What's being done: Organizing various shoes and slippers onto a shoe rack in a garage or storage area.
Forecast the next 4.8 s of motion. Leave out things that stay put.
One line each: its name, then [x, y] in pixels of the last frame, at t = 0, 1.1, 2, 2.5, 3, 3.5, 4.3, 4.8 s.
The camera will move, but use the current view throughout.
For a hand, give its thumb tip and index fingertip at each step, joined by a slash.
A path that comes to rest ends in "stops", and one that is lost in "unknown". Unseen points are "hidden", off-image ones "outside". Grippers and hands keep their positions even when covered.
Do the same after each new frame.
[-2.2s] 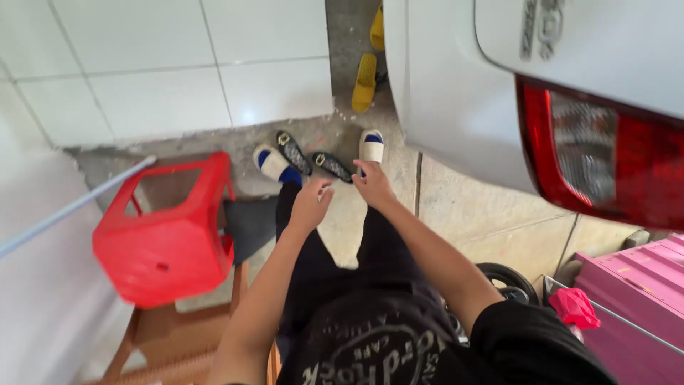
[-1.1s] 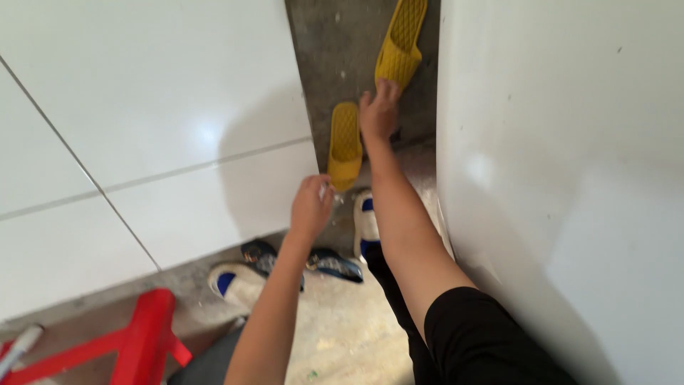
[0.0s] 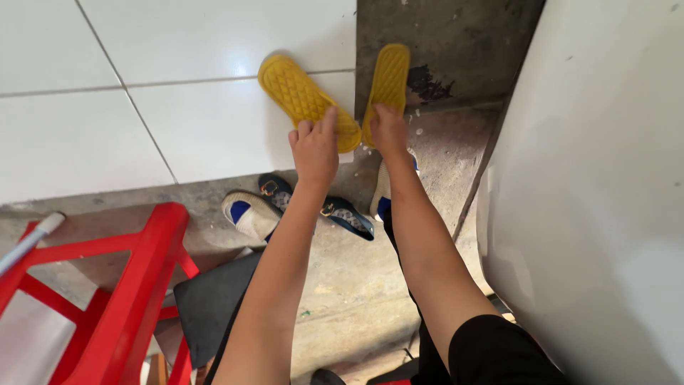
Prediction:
yellow slide sandal: [307, 102] outside outside outside outside outside outside outside
yellow slide sandal: [387, 92] outside outside outside outside outside outside outside
left hand: [334, 137]/[338, 110] outside outside outside outside outside outside outside
right hand: [371, 119]/[372, 103] outside outside outside outside outside outside outside

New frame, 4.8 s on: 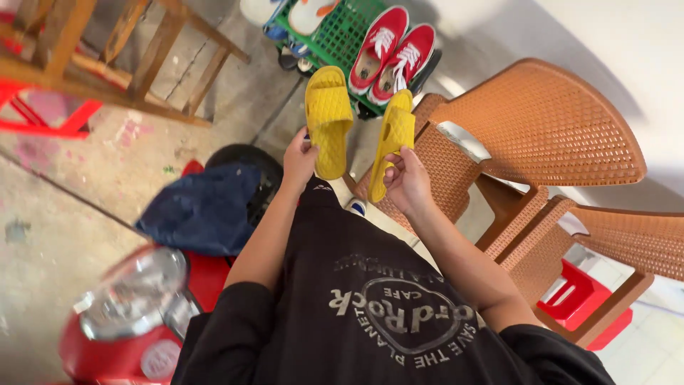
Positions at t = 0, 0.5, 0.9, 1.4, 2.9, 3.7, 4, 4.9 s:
yellow slide sandal: [393, 142] [365, 19] [359, 15] [362, 14] [364, 14] [301, 82] [315, 118] [324, 131]
yellow slide sandal: [328, 120] [339, 39] [346, 17] [345, 10] [348, 7] hidden hidden hidden
left hand: [318, 147]/[311, 127] [318, 44]/[318, 27] [325, 25]/[327, 8] [331, 24]/[328, 13] [327, 47]/[322, 27] [297, 118]/[296, 114] [314, 154]/[311, 148] [319, 170]/[313, 161]
right hand: [406, 150]/[400, 152] [367, 35]/[363, 37] [364, 25]/[356, 26] [366, 26]/[361, 26] [349, 33]/[357, 32] [317, 114]/[326, 112] [326, 145]/[331, 138] [330, 161]/[335, 153]

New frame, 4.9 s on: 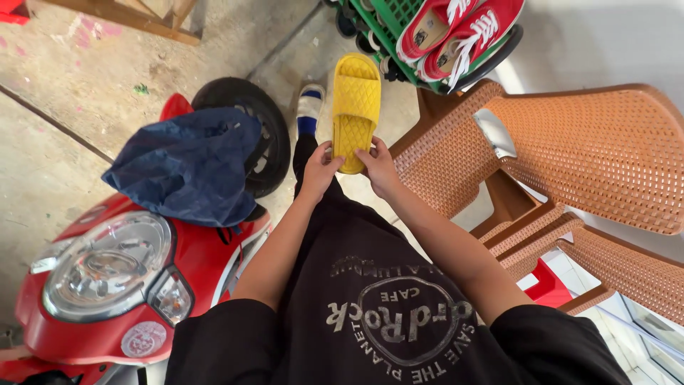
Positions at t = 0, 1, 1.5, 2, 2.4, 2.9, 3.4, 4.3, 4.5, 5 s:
yellow slide sandal: [356, 110] outside outside outside outside outside hidden hidden hidden hidden
left hand: [342, 158]/[334, 142] outside outside [375, 67]/[374, 44] [396, 171]/[400, 156] [440, 344]/[443, 337] outside outside outside outside
right hand: [357, 150]/[363, 138] outside [402, 4]/outside [384, 59]/[399, 46] [401, 176]/[411, 162] [431, 357]/[439, 350] outside outside outside outside

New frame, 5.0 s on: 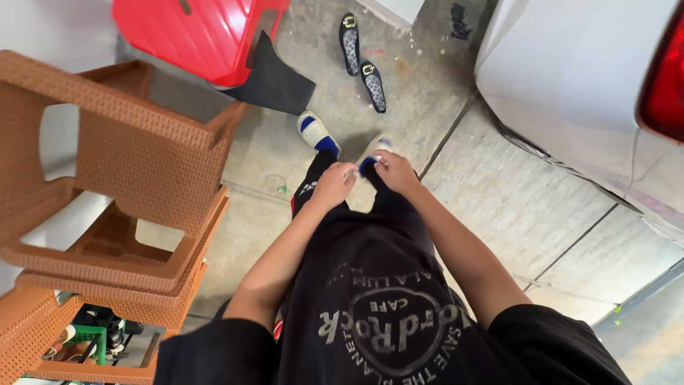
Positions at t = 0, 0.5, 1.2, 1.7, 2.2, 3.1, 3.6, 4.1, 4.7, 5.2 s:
navy flat shoe with gold buckle: [349, 44] [349, 44] [351, 62] [358, 88] [370, 156] [322, 366] outside outside outside outside
navy flat shoe with gold buckle: [373, 87] [373, 87] [369, 70] [370, 101] [390, 138] [319, 354] outside outside outside outside
left hand: [356, 178]/[357, 170] [358, 119]/[356, 111] [352, 86]/[353, 83] [361, 120]/[364, 116] [400, 182]/[397, 179] outside outside outside outside outside
right hand: [377, 166]/[375, 152] [375, 116]/[371, 109] [367, 93]/[370, 78] [372, 118]/[368, 113] [406, 182]/[393, 171] outside outside outside outside outside

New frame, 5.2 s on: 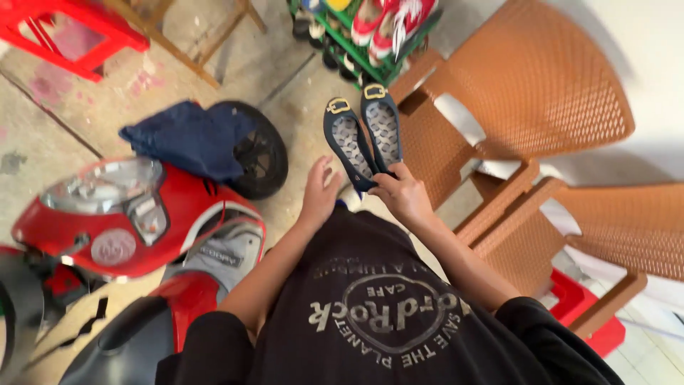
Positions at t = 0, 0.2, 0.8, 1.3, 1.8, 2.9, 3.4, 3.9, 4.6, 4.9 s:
navy flat shoe with gold buckle: [348, 143] [357, 94] outside outside outside outside outside outside [325, 83] [303, 89]
navy flat shoe with gold buckle: [382, 128] [389, 79] outside outside outside outside outside outside [342, 84] [323, 89]
left hand: [339, 174]/[329, 157] [351, 139]/[342, 124] [377, 36]/[374, 29] [373, 9]/outside outside [368, 5]/outside outside [332, 24]/[335, 29] [317, 110]/[322, 111] [305, 117]/[306, 116]
right hand: [372, 190]/[376, 177] [377, 145]/[385, 131] [385, 40]/[397, 30] [373, 13]/[382, 3] outside [368, 12]/outside [364, 6]/outside [345, 14]/[353, 7] [334, 125]/[340, 116] [320, 129]/[322, 118]

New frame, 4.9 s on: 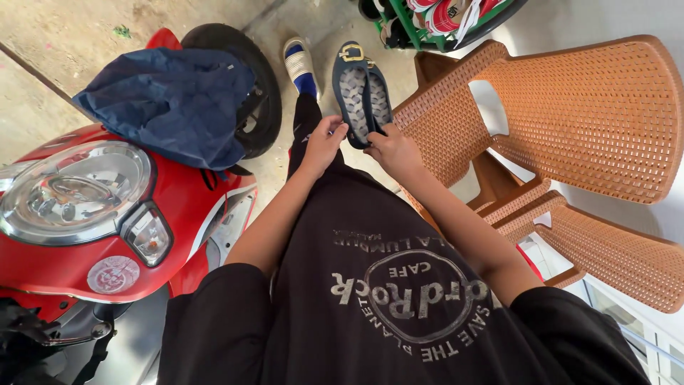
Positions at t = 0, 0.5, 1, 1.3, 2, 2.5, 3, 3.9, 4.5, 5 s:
navy flat shoe with gold buckle: [353, 94] [354, 91] [341, 96] [338, 97] [402, 35] outside outside outside outside outside
navy flat shoe with gold buckle: [378, 101] [380, 98] [365, 102] [362, 104] [426, 56] outside outside outside outside outside
left hand: [346, 126]/[344, 118] [349, 124]/[344, 114] [337, 127]/[332, 119] [334, 129]/[329, 120] [363, 70]/[360, 60] outside outside outside outside outside
right hand: [366, 153]/[372, 140] [364, 151]/[369, 136] [352, 154]/[357, 139] [349, 156]/[354, 141] [387, 115]/[400, 99] outside outside outside outside outside

